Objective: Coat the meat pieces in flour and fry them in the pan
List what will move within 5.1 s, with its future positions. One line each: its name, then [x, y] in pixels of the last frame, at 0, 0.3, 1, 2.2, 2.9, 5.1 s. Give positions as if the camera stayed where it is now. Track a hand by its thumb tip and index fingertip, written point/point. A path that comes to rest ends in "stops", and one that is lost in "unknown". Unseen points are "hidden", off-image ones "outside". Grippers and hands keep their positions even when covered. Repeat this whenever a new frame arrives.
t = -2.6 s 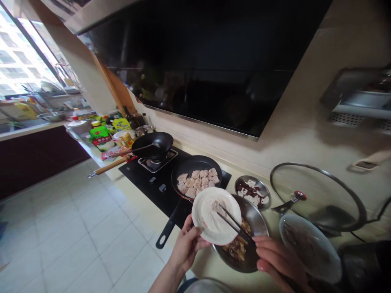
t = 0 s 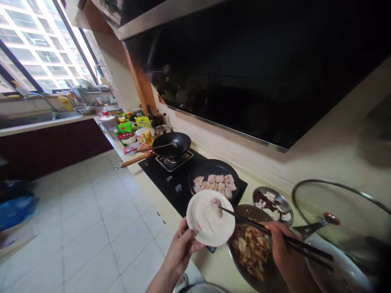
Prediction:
white bowl of flour: [211, 218] [197, 204] [159, 204] [158, 205] [161, 203] [233, 241]
pair of black chopsticks: [269, 231] [249, 202] [219, 175] [216, 175] [211, 180] [306, 277]
piece of meat: [216, 206] [207, 189] [197, 174] stops
left hand: [200, 231]/[194, 217] [187, 215]/[182, 205] [151, 216]/[146, 209] [150, 218]/[145, 211] [154, 216]/[148, 208] [223, 257]/[214, 237]
right hand: [272, 226]/[265, 229] [253, 197]/[248, 201] [220, 168]/[219, 174] [210, 172]/[210, 175] [205, 176]/[204, 180] [308, 273]/[299, 273]

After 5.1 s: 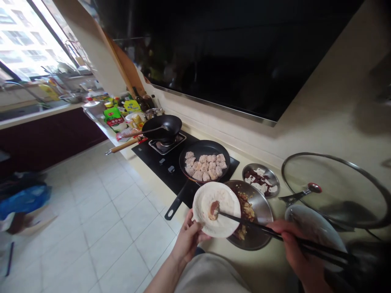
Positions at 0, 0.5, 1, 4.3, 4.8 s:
white bowl of flour: [216, 210] [217, 210] [215, 209] [219, 193] [228, 196]
pair of black chopsticks: [274, 234] hidden hidden [298, 235] [294, 233]
piece of meat: [214, 210] hidden hidden [223, 187] [231, 193]
left hand: [206, 223]/[200, 208] [206, 224]/[201, 208] [204, 223]/[200, 207] [208, 204]/[204, 191] [216, 205]/[212, 192]

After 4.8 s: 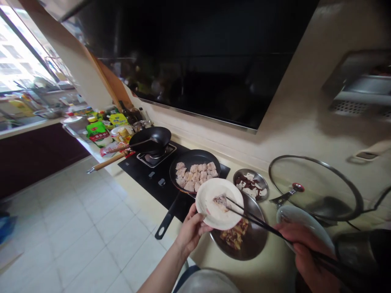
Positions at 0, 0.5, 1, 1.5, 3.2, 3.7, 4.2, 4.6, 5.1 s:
white bowl of flour: [219, 203] [217, 210] [213, 214] [213, 213] [209, 214] [208, 214] [209, 215] [198, 212] [175, 190]
pair of black chopsticks: [280, 234] [251, 240] [266, 233] hidden [261, 232] [248, 236] [235, 235] [225, 227] [209, 183]
piece of meat: [221, 201] [214, 205] [213, 209] hidden [209, 207] [206, 204] [211, 204] [201, 200] [183, 169]
left hand: [208, 214]/[204, 201] [203, 223]/[200, 209] [199, 227]/[196, 212] [200, 226]/[196, 211] [196, 228]/[192, 213] [197, 227]/[192, 212] [196, 229]/[193, 213] [184, 225]/[182, 211] [163, 201]/[161, 193]
right hand: [291, 239]/[281, 235] [261, 255]/[253, 250] [273, 236]/[265, 233] unknown

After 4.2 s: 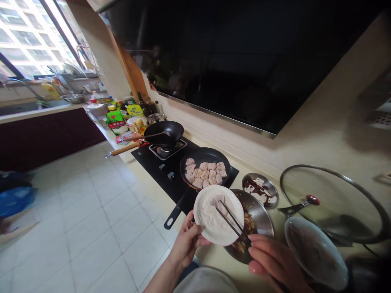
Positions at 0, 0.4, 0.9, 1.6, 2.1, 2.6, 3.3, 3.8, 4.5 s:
white bowl of flour: [219, 215] [208, 210] [186, 186] [162, 185] [164, 185] [167, 185] [200, 208] [194, 221] [199, 221]
pair of black chopsticks: [247, 239] [239, 229] [224, 183] [220, 166] [219, 162] [265, 203] [297, 262] [286, 247] [297, 246]
piece of meat: [220, 204] [211, 199] [195, 167] [198, 162] stops
left hand: [207, 226]/[202, 211] [194, 221]/[192, 207] [174, 195]/[172, 187] [152, 194]/[148, 189] [155, 193]/[151, 187] [157, 198]/[155, 187] [188, 224]/[185, 208] [184, 242]/[178, 221] [189, 240]/[183, 221]
right hand: [250, 261]/[244, 251] [248, 243]/[241, 236] [223, 180]/[217, 180] [214, 160]/[214, 163] [212, 159]/[212, 162] [266, 195]/[262, 198] [293, 251]/[288, 253] [289, 239]/[282, 244] [295, 237]/[289, 239]

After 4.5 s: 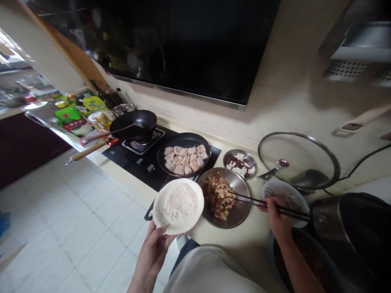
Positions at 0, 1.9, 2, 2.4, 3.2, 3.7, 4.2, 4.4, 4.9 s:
white bowl of flour: [178, 206] [198, 201] [201, 200] [213, 203] [210, 184] [210, 189] [210, 191] [211, 193] [207, 192]
pair of black chopsticks: [268, 205] hidden hidden [258, 200] [278, 204] [274, 203] [272, 206] [261, 201] [265, 196]
piece of meat: [227, 192] hidden hidden [206, 198] [206, 180] [205, 184] [205, 187] [206, 187] [203, 187]
left hand: [169, 226]/[163, 209] [188, 214]/[183, 202] [191, 213]/[187, 202] [197, 218]/[195, 201] [198, 200]/[194, 187] [198, 201]/[194, 188] [198, 204]/[193, 191] [199, 205]/[195, 193] [196, 205]/[191, 191]

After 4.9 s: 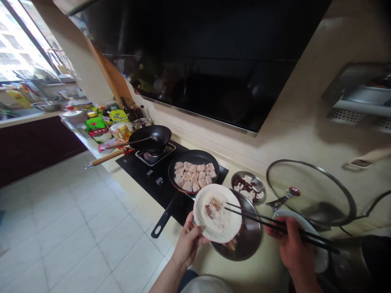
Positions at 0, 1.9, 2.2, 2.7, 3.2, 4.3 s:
white bowl of flour: [218, 213] [224, 218] [224, 220] [223, 218] [222, 217] [219, 216]
pair of black chopsticks: [278, 225] [277, 230] [273, 218] [269, 234] [273, 229] [275, 239]
piece of meat: [213, 208] [213, 218] [214, 217] [213, 217] [211, 217] [218, 209]
left hand: [206, 226]/[201, 210] [211, 231]/[206, 214] [211, 233]/[206, 216] [209, 231]/[204, 215] stops
right hand: [286, 218]/[276, 220] [284, 221]/[275, 225] [274, 210]/[266, 214] [275, 232]/[269, 233] [276, 223]/[267, 226] [285, 231]/[276, 234]

